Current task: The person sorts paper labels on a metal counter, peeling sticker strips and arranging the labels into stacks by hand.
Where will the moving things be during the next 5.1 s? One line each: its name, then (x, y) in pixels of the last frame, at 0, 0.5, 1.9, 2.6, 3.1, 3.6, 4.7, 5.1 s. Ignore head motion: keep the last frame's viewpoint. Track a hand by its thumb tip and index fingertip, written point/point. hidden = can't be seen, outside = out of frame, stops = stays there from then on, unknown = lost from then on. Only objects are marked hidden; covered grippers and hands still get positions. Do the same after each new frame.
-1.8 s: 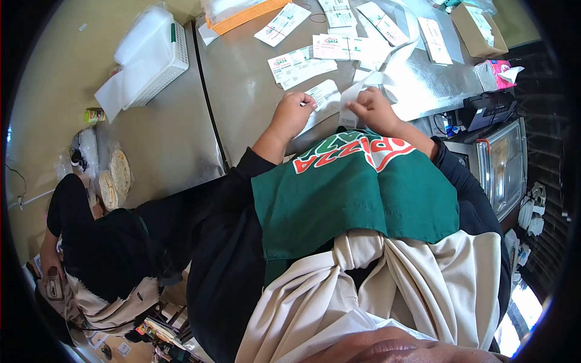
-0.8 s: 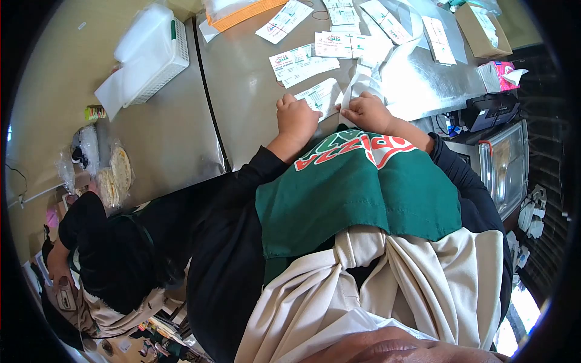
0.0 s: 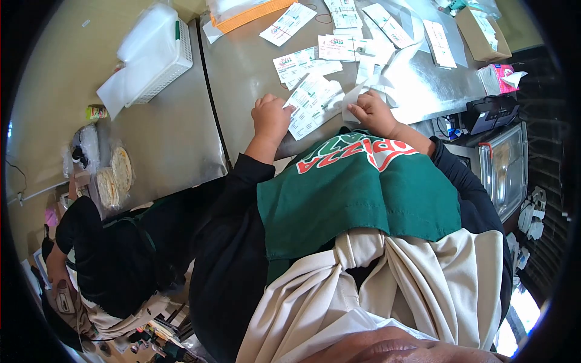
long white sticker backing strip: (374, 82) (375, 83) (373, 84) (373, 84) (374, 85) (372, 87) (380, 90) (386, 93)
printed pizza label: (307, 96) (302, 71) (308, 72) (308, 72) (308, 72) (308, 72) hidden hidden
printed pizza label: hidden (312, 109) (318, 107) (320, 106) (318, 106) (314, 105) (299, 34) (298, 35)
left hand: (291, 109)/(284, 107) (277, 71)/(271, 69) (310, 109)/(309, 108) (316, 116)/(313, 115) (306, 125)/(291, 105) (294, 112)/(288, 109) (278, 36)/(276, 35) (277, 27)/(276, 29)

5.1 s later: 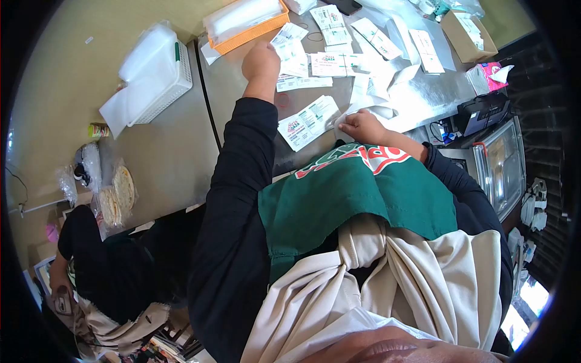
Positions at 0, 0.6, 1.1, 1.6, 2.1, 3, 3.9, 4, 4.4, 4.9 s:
long white sticker backing strip: (378, 104) (370, 90) (368, 96) (368, 94) (367, 98) (366, 99) (371, 92) (370, 95) (358, 103) (359, 100)
printed pizza label: (290, 54) (289, 70) (289, 70) (289, 70) (289, 70) (289, 70) hidden hidden hidden hidden
printed pizza label: (309, 123) (309, 123) (309, 123) (315, 119) (314, 116) (300, 116) (296, 69) (290, 79) stops
left hand: (271, 47)/(270, 50) (306, 83)/(303, 76) (339, 130)/(338, 122) (310, 113)/(309, 114) (313, 123)/(309, 121) (288, 132)/(274, 121) (295, 73)/(278, 57) (332, 96)/(330, 79) (350, 124)/(346, 106) (343, 124)/(342, 118)
right hand: (341, 128)/(342, 127) (350, 99)/(349, 113) (352, 100)/(349, 113) (353, 101)/(350, 110) (341, 113)/(342, 120) (341, 113)/(340, 120) (371, 91)/(367, 105) (374, 91)/(368, 104) (357, 106)/(357, 119) (361, 105)/(359, 116)

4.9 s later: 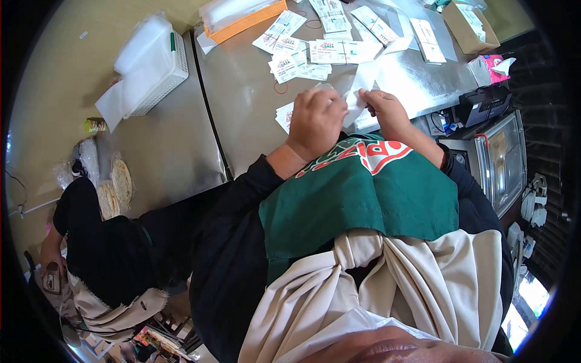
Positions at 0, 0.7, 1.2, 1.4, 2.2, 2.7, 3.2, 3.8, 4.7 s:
long white sticker backing strip: (360, 85) (352, 80) (352, 78) (354, 78) (420, 37) (418, 45) (448, 26) stops
printed pizza label: (289, 115) (310, 100) (310, 98) (312, 98) (307, 101) (307, 99) (290, 74) (296, 48) hidden
small bunch of printed pizza labels: (300, 68) (300, 68) (300, 68) (300, 68) (300, 68) (300, 68) (300, 68) (304, 56) (311, 64)
left hand: (343, 111)/(342, 104) (310, 114)/(305, 115) (318, 114)/(306, 114) (313, 115)/(298, 106) (298, 120)/(284, 111) (292, 111)/(288, 112) (273, 67)/(268, 68) (288, 47)/(283, 28) (301, 79)/(286, 52)
right hand: (361, 92)/(359, 103) (342, 116)/(343, 120) (342, 117)/(343, 121) (343, 117)/(343, 119) (442, 7)/(435, 9) (430, 41)/(432, 52) (345, 119)/(333, 108) stops

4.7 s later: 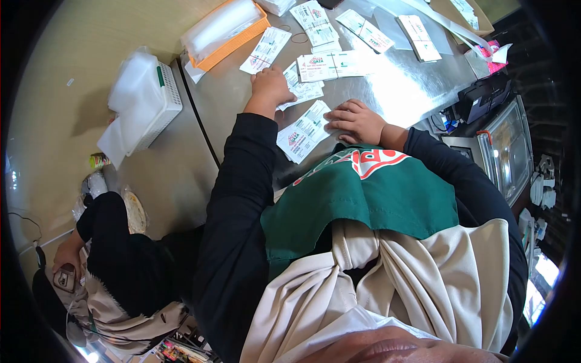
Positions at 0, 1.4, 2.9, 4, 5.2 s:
stack of printed pizza labels: (303, 132) (303, 132) (312, 148) (286, 171) (297, 159)
small bunch of printed pizza labels: (300, 88) (292, 122) hidden hidden hidden
left hand: (294, 101)/(275, 74) (283, 132)/(276, 119) (321, 160)/(313, 134) (286, 179)/(283, 160) (292, 155)/(284, 148)
right hand: (343, 137)/(330, 126) (343, 137)/(332, 115) (333, 143)/(332, 115) (306, 140)/(313, 140) (324, 144)/(317, 128)

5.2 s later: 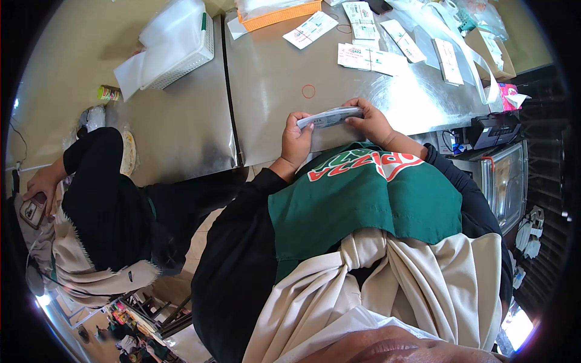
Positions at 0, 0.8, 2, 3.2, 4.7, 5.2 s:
stack of printed pizza labels: (329, 117) (359, 101) (352, 100) (353, 105) (352, 92) (350, 93)
thin stack of printed pizza labels: hidden hidden (319, 85) (326, 83) (307, 78) (311, 78)
left hand: (313, 125)/(308, 116) (345, 118)/(345, 111) (342, 119)/(326, 109) (328, 111)/(324, 112) (302, 87)/(304, 74) (327, 108)/(322, 105)
right hand: (347, 122)/(344, 106) (360, 96)/(348, 79) (363, 89)/(340, 85) (357, 102)/(346, 88) (356, 96)/(345, 83) (353, 97)/(342, 84)

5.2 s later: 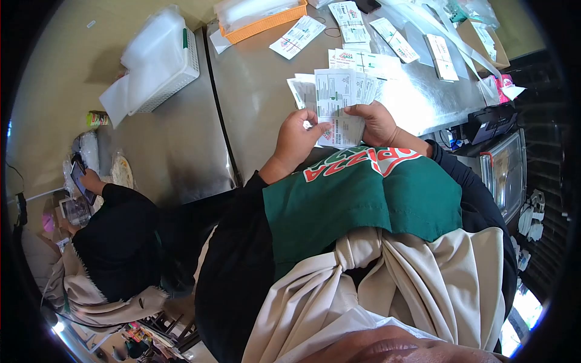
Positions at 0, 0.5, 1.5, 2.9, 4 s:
stack of printed pizza labels: (345, 107) (345, 105) (345, 110) (365, 117) (352, 113)
thin stack of printed pizza labels: (303, 93) (289, 93) (302, 94) (265, 109) (305, 141)
left hand: (322, 124)/(317, 120) (289, 106)/(274, 84) (326, 135)/(314, 129) (254, 131)/(246, 124) (288, 134)/(280, 121)
right hand: (349, 112)/(337, 98) (351, 109)/(338, 95) (349, 116)/(336, 101) (371, 118)/(359, 104) (353, 112)/(342, 108)

